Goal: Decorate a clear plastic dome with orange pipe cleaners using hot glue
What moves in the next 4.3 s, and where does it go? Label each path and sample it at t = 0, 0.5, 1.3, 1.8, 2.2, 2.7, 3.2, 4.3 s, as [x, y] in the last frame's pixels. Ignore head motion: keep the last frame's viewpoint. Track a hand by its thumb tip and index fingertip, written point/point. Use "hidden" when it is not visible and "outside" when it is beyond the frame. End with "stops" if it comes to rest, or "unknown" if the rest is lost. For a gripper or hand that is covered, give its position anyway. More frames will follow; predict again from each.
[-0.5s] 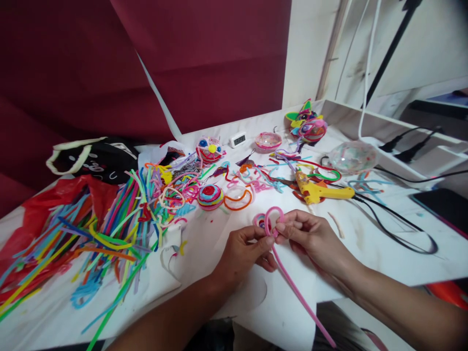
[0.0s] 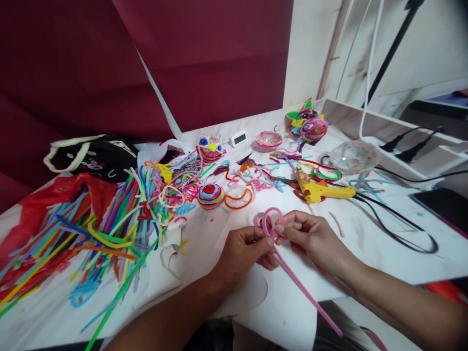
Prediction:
pink pipe cleaner: [279, 257] [273, 262] [277, 257] [279, 259] [278, 263] [271, 264] [269, 267] [266, 259]
left hand: [279, 240]/[276, 247] [272, 241]/[269, 252] [272, 236]/[271, 246] [273, 235]/[273, 248] [272, 237]/[274, 249] [272, 245]/[269, 254] [259, 225]/[258, 226] [262, 219]/[260, 218]
right hand: [276, 228]/[279, 229] [283, 220]/[280, 213] [280, 214]/[272, 215] [274, 221]/[266, 221] [271, 223]/[262, 223] [276, 217]/[263, 207] [284, 225]/[275, 232] [281, 229]/[276, 235]

